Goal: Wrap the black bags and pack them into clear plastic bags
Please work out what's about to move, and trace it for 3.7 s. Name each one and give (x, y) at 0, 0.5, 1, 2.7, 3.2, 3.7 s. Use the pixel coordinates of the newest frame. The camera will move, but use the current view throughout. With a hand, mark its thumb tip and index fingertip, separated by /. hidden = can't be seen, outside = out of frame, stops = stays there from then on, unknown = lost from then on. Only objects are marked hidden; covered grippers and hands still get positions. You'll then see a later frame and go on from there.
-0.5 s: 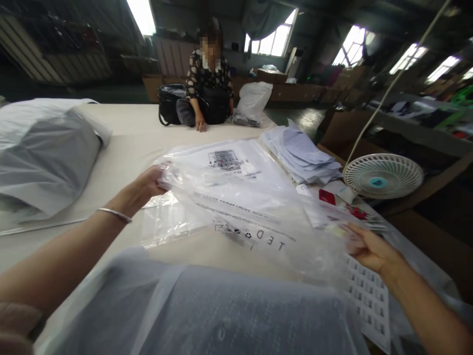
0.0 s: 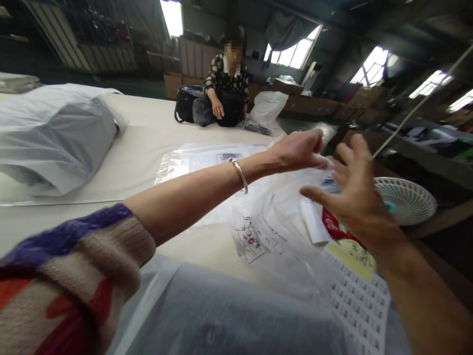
clear printed plastic bag: (275, 229) (292, 233) (300, 238) hidden hidden (270, 228)
left hand: (320, 157)/(308, 147) (277, 183)/(272, 175) (338, 186)/(341, 187) (193, 195)/(187, 197) (195, 203)/(191, 197) (202, 204)/(196, 204)

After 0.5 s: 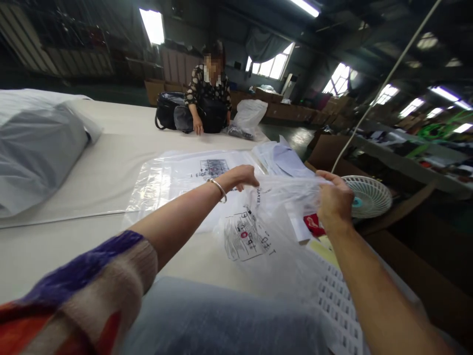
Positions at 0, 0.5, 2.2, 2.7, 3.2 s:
clear printed plastic bag: (272, 235) (279, 239) hidden hidden (252, 232)
left hand: (256, 187)/(251, 180) (307, 186)/(311, 187) (172, 206)/(166, 209) (175, 214)/(171, 208) (183, 214)/(177, 215)

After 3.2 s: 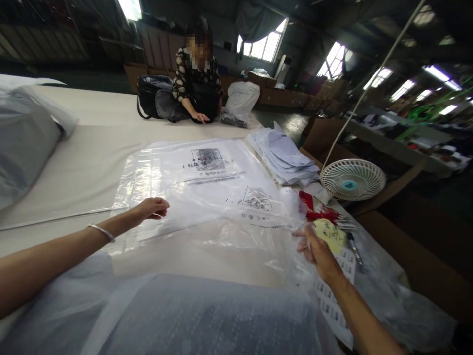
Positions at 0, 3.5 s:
clear printed plastic bag: (248, 222) (277, 197)
left hand: (173, 208)/(167, 209) (211, 177)/(209, 156)
right hand: (303, 228)/(293, 237) (286, 180)/(285, 181)

